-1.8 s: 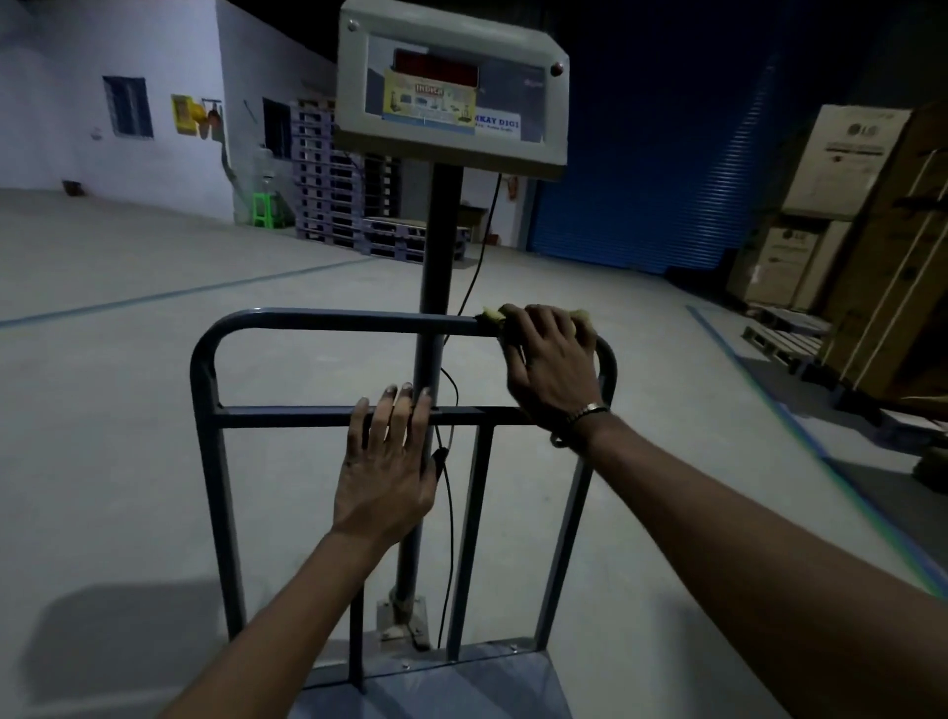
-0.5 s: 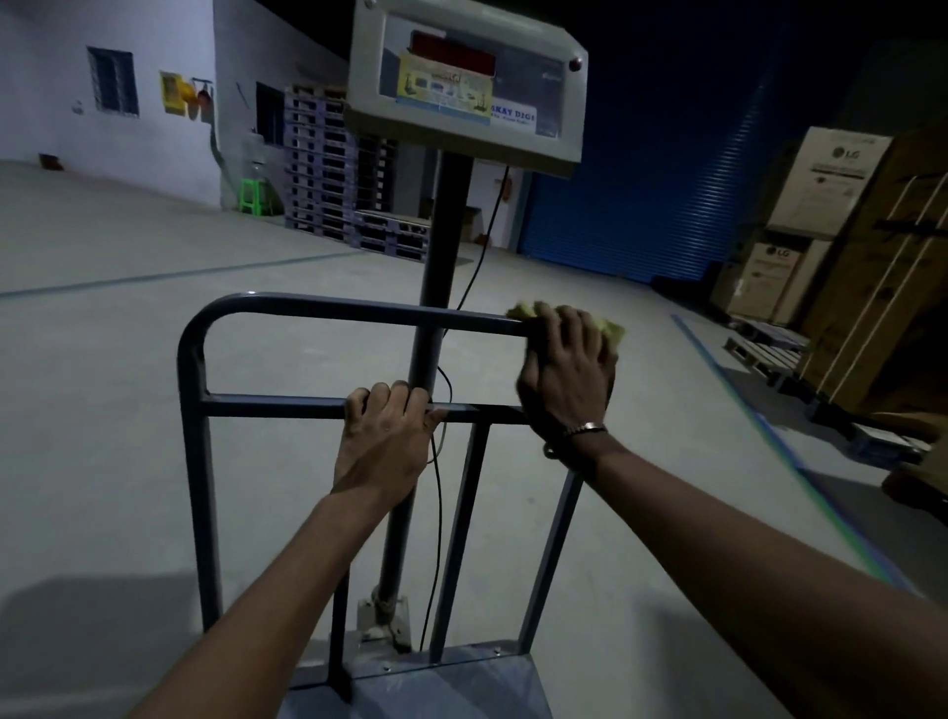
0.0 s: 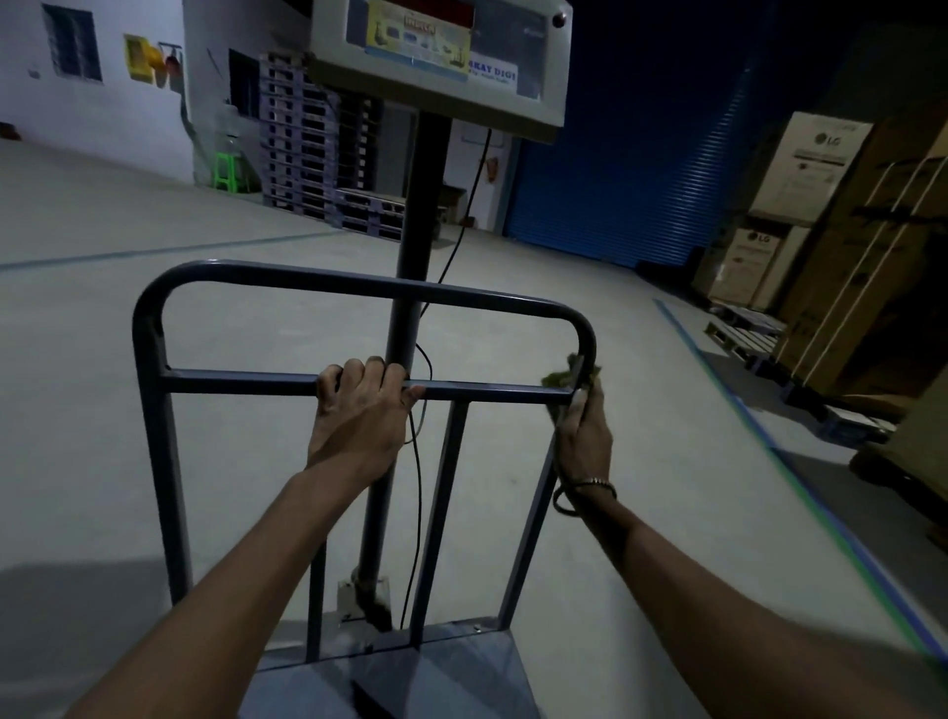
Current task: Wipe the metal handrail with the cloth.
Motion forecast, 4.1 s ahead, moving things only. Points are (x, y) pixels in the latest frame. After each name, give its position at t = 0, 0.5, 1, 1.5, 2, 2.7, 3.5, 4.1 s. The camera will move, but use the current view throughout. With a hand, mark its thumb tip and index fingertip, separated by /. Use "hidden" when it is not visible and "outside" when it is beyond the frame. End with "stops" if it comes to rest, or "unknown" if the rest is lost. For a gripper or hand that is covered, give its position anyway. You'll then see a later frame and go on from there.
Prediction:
yellow-green cloth: (570, 379) (590, 352) (575, 406) (551, 474) (518, 580) (526, 569) (514, 553) (501, 588)
left hand: (406, 383)/(386, 389) (408, 385)/(385, 388) (436, 384)/(422, 389) (438, 382)/(420, 384) (436, 384)/(420, 386) (436, 385)/(420, 383) (435, 389)/(423, 383) (439, 384)/(428, 377)
right hand: (580, 392)/(584, 370) (572, 407)/(604, 354) (563, 450)/(595, 411) (542, 500)/(567, 471) (513, 605)/(518, 595) (522, 572)/(533, 574) (512, 579)/(520, 553) (509, 597)/(506, 584)

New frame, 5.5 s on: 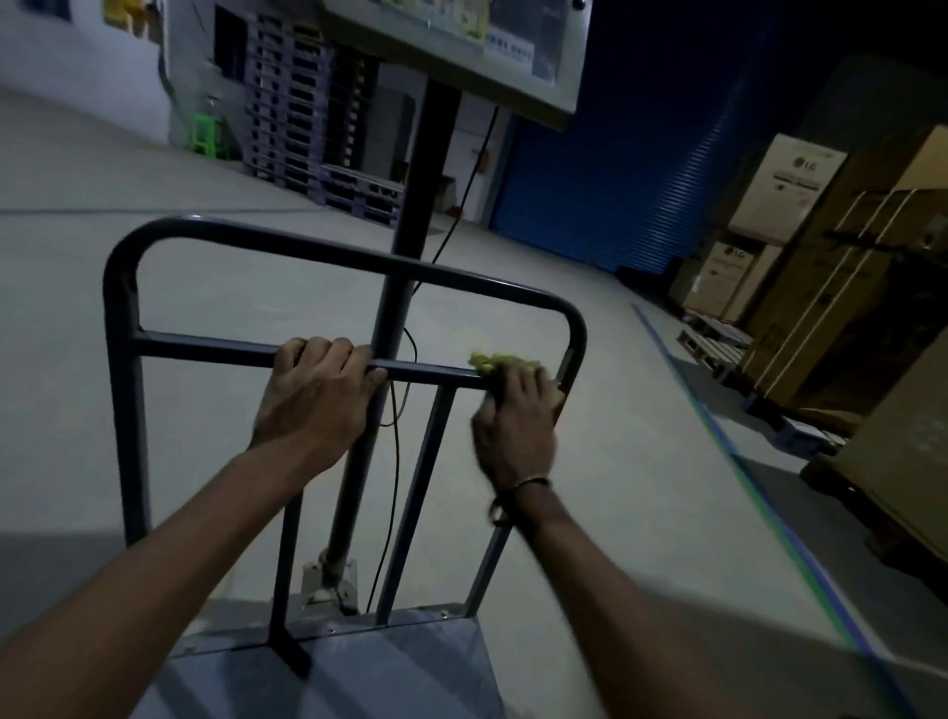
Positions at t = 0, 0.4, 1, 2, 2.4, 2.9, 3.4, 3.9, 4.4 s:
yellow-green cloth: (507, 366) (526, 368) (481, 370) (194, 330) (208, 350) (244, 350) (389, 346) (410, 369) (475, 369)
left hand: (371, 365)/(355, 360) (350, 373)/(335, 360) (251, 395)/(259, 338) (130, 407)/(96, 311) (117, 404)/(137, 307) (154, 412)/(182, 324) (274, 422)/(289, 338) (355, 429)/(361, 341) (364, 431)/(375, 344)
right hand: (493, 401)/(493, 373) (527, 418)/(533, 375) (456, 419)/(469, 362) (185, 361)/(178, 319) (253, 413)/(187, 360) (279, 426)/(250, 357) (401, 422)/(405, 354) (444, 441)/(417, 377) (475, 449)/(479, 374)

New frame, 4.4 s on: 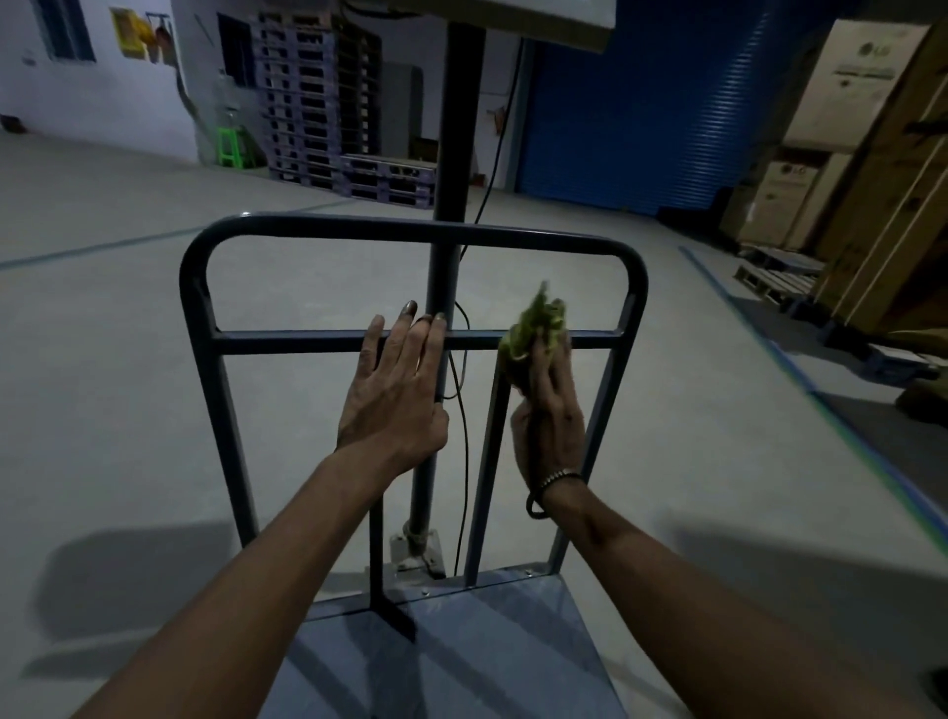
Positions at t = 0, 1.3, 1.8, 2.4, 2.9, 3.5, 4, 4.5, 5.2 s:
yellow-green cloth: (533, 329) (484, 398) (469, 458) (468, 518) (455, 572) (464, 529) (478, 404) (469, 500) (370, 338)
left hand: (433, 404)/(431, 317) (415, 407)/(441, 320) (408, 402)/(439, 321) (440, 414)/(443, 323) (439, 410)/(445, 324) (420, 412)/(444, 324) (426, 401)/(441, 322) (407, 404)/(427, 319) (262, 402)/(267, 317)
right hand: (543, 410)/(538, 334) (531, 421)/(491, 399) (518, 467)/(481, 457) (501, 529)/(467, 517) (479, 596)/(474, 585) (481, 553)/(458, 525) (498, 432)/(473, 397) (497, 537)/(465, 495) (391, 370)/(382, 324)

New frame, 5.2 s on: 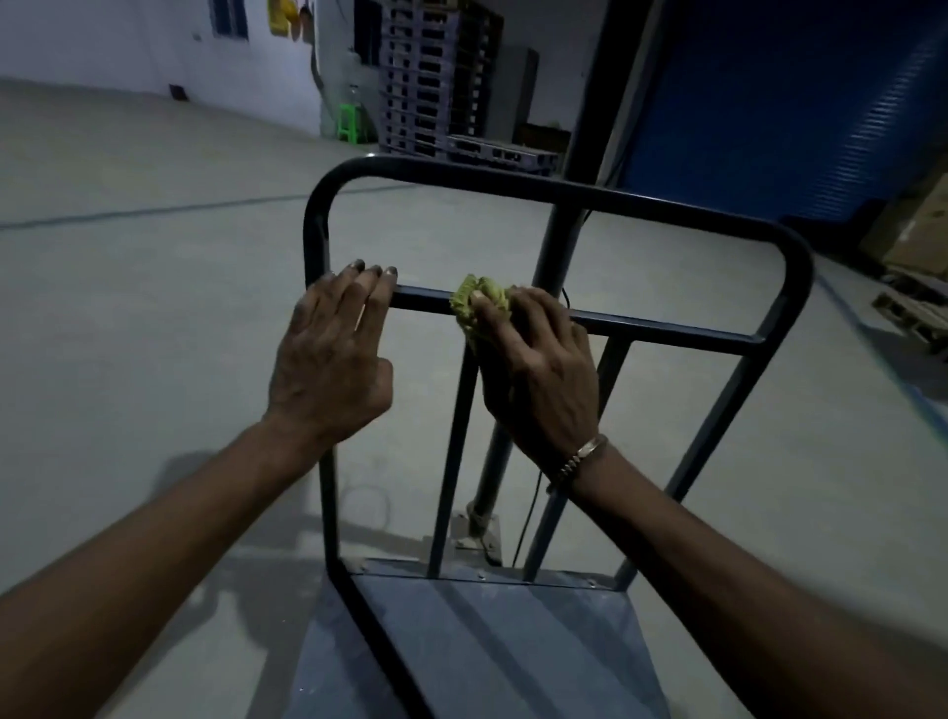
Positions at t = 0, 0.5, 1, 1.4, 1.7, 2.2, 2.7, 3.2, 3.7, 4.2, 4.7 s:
yellow-green cloth: (478, 302) (470, 328) (457, 364) (449, 470) (445, 432) (444, 496) (444, 517) (438, 534) (464, 351) (446, 414) (418, 554)
left hand: (363, 352)/(380, 267) (371, 366)/(383, 272) (368, 367)/(385, 272) (338, 368)/(373, 278) (324, 403)/(324, 324) (334, 411)/(307, 335) (338, 421)/(312, 342) (332, 425)/(312, 340) (327, 428)/(313, 343) (327, 431)/(315, 344) (333, 435)/(318, 352)
right hand: (494, 340)/(493, 289) (499, 367)/(467, 324) (484, 399)/(456, 364) (481, 492)/(443, 477) (474, 459)/(442, 433) (464, 514)/(429, 492) (469, 538)/(429, 516) (434, 559)/(433, 548) (493, 411)/(463, 356) (469, 466)/(443, 422) (450, 584)/(434, 571)

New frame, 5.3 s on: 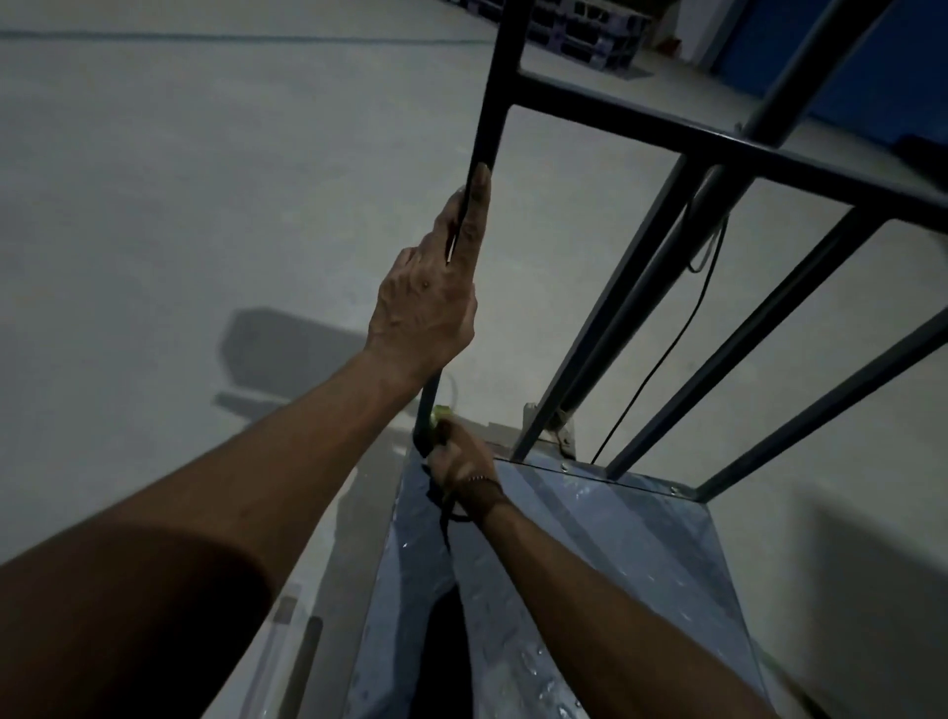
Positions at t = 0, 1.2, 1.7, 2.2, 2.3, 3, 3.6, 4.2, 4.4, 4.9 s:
yellow-green cloth: (440, 420) (499, 351) outside (462, 58) (438, 173) (424, 248) (435, 308) (423, 373) (431, 345) (452, 269)
left hand: (462, 293)/(468, 186) (468, 301)/(466, 184) (459, 300)/(440, 268) (453, 331)/(437, 325) (448, 340)/(437, 331) (451, 375)/(439, 390) (450, 523)/(431, 465) (443, 529)/(432, 494) (435, 537)/(429, 496) (434, 544)/(425, 515)
right hand: (432, 442)/(433, 424) (539, 405)/(496, 365) (542, 1)/outside (490, 126)/(453, 58) (468, 233)/(429, 181) (472, 292)/(427, 253) (456, 349)/(416, 317) (443, 407)/(424, 375) unknown

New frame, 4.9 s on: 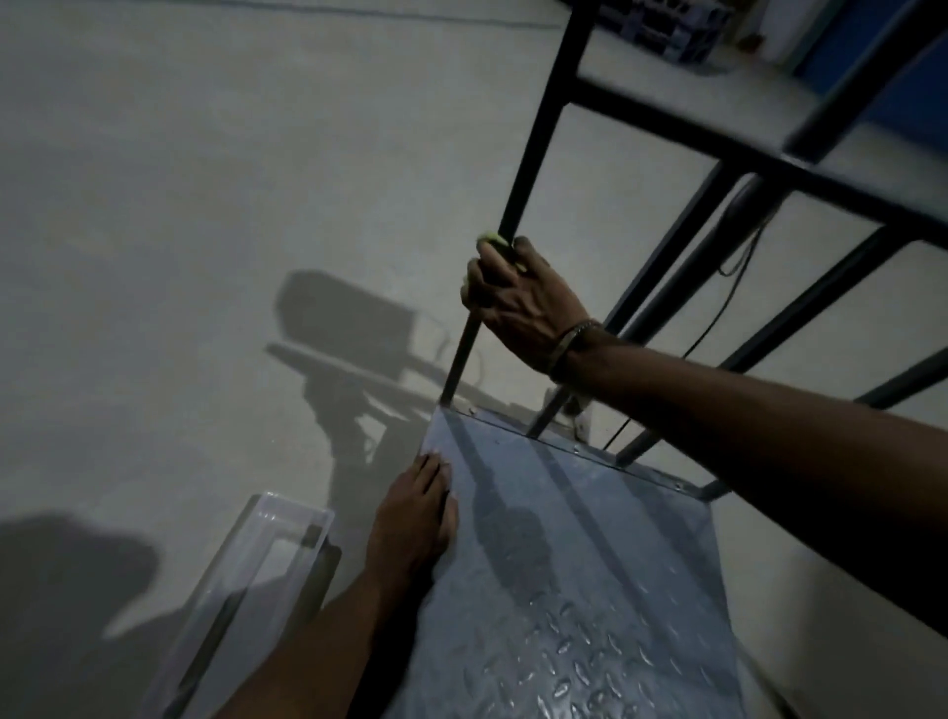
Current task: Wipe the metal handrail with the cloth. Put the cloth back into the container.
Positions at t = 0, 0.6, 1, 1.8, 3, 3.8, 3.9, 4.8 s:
yellow-green cloth: (496, 249) outside outside outside outside (563, 635) (511, 613) (268, 594)
left hand: (449, 495)/(444, 470) (577, 186)/(558, 115) (770, 65)/outside (726, 119)/outside (666, 65)/outside (576, 590)/(538, 609) (503, 604)/(485, 588) (255, 613)/(253, 606)
right hand: (510, 300)/(483, 288) (630, 19)/outside outside outside outside (625, 598)/(554, 587) (559, 599)/(517, 559) (222, 633)/(249, 619)

